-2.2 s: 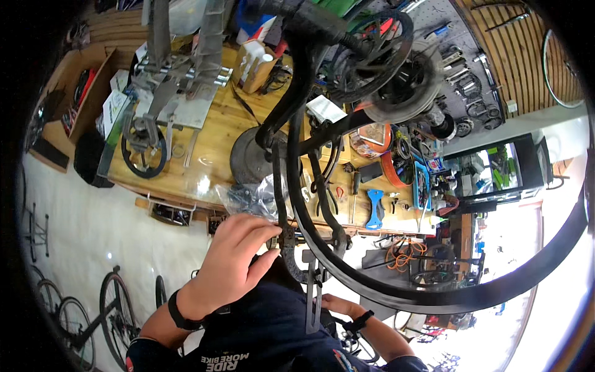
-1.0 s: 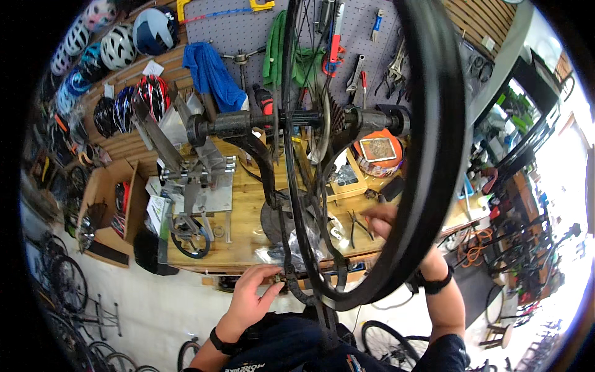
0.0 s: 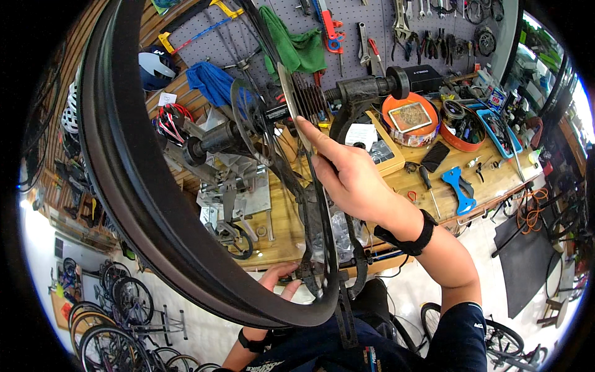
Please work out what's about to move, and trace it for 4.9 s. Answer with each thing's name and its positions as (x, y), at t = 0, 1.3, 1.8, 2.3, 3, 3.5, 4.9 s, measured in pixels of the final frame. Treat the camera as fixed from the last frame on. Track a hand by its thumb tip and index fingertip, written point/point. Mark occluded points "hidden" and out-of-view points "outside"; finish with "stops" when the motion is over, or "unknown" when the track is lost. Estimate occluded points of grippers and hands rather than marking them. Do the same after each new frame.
right hand: (319, 161)/(304, 118) (333, 95)/(336, 67) (321, 105)/(314, 80) (315, 106)/(317, 77) (314, 112)/(318, 81) stops

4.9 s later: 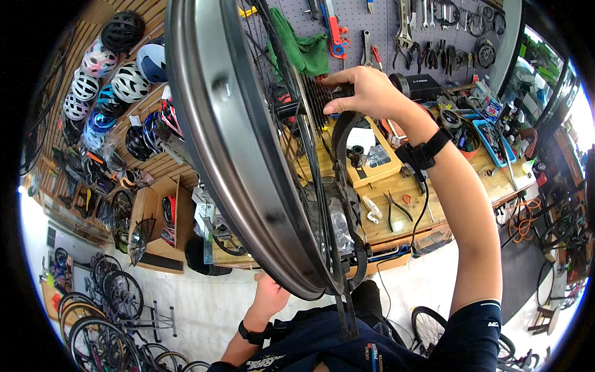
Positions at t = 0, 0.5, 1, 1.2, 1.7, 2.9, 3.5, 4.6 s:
black bicycle wheel: (290, 109) (298, 106) (316, 96) (338, 86) (315, 97) (376, 160) (367, 155) (368, 153)
left hand: (297, 279)/(294, 262) (303, 274)/(301, 259) (305, 274)/(302, 258) (308, 273)/(304, 257) (307, 274)/(303, 259) (304, 269)/(302, 253) stops
right hand: (326, 113)/(327, 82) (346, 179)/(336, 186) unknown

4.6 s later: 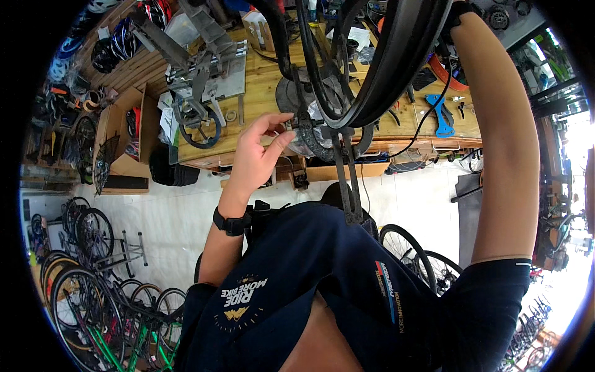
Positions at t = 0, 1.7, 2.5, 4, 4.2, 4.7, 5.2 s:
black bicycle wheel: (372, 37) outside outside outside outside outside outside

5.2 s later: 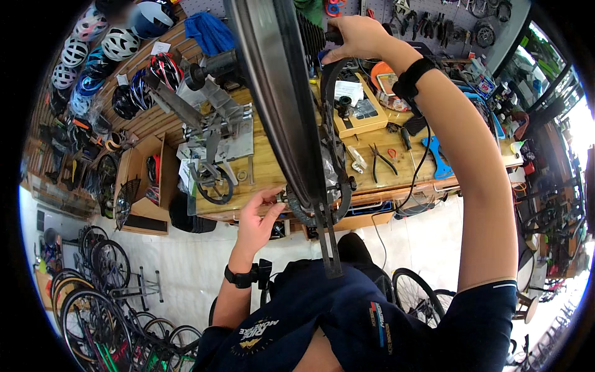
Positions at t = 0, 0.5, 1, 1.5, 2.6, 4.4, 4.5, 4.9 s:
black bicycle wheel: (284, 48) (267, 50) (289, 50) stops
left hand: (281, 206)/(278, 192) (271, 212)/(270, 196) (268, 212)/(263, 194) (266, 200)/(263, 196) (279, 198)/(278, 188) (290, 207)/(287, 192) stops
right hand: (317, 59)/(330, 28) (330, 64)/(322, 30) (357, 130)/(361, 125) (377, 204)/(369, 194) (352, 179)/(353, 185) (358, 196)/(353, 195) (355, 197)/(347, 196) (326, 202)/(314, 204)

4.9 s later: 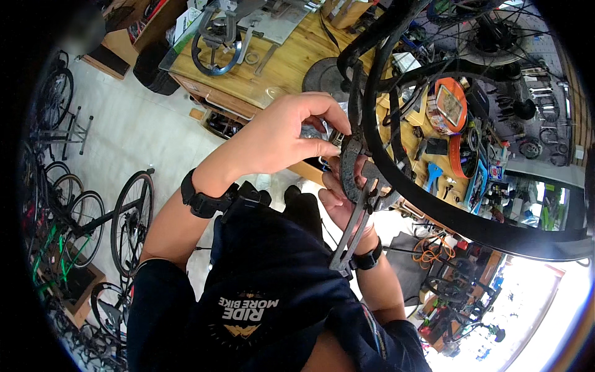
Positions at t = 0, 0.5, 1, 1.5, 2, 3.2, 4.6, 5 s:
black bicycle wheel: (485, 28) (485, 28) (485, 28) (485, 28) (485, 28) (485, 28) (455, 23) (458, 25)
left hand: (329, 152)/(343, 132) (329, 151)/(342, 131) (330, 152)/(343, 131) (330, 150)/(343, 128) (330, 150)/(342, 129) (332, 150)/(343, 129) (415, 79)/(396, 75) (418, 97)/(386, 84)
right hand: (373, 176)/(356, 165) (360, 175)/(346, 168) (356, 166)/(340, 164) (357, 165)/(345, 161) (370, 158)/(353, 141) (371, 150)/(354, 133) (401, 168)/(409, 167) (390, 153)/(397, 145)

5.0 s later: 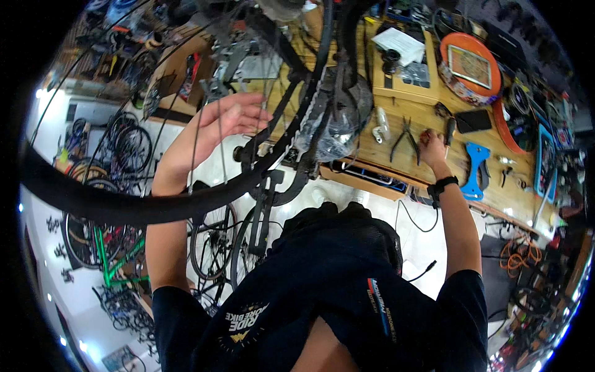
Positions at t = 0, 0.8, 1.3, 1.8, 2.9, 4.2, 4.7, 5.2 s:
black bicycle wheel: (246, 14) (283, 5) outside outside (226, 11) (231, 3) (226, 1) outside
small red spoke wrench: (425, 137) (430, 188) (399, 225) (313, 151) (288, 147) (277, 138) (198, 144) (339, 70)
left hand: (236, 107)/(261, 97) (233, 72)/(282, 68) (250, 104)/(292, 93) (247, 120)/(271, 115) (237, 117)/(250, 134) (240, 111)/(260, 120) (175, 104)/(230, 94) (256, 115)/(268, 101)
right hand: (421, 144)/(427, 134) (432, 175)/(432, 170) (406, 233)/(412, 218) (317, 145)/(324, 129) (293, 146)/(294, 131) (277, 137)/(291, 127) (202, 102)/(249, 116) (359, 59)/(347, 59)

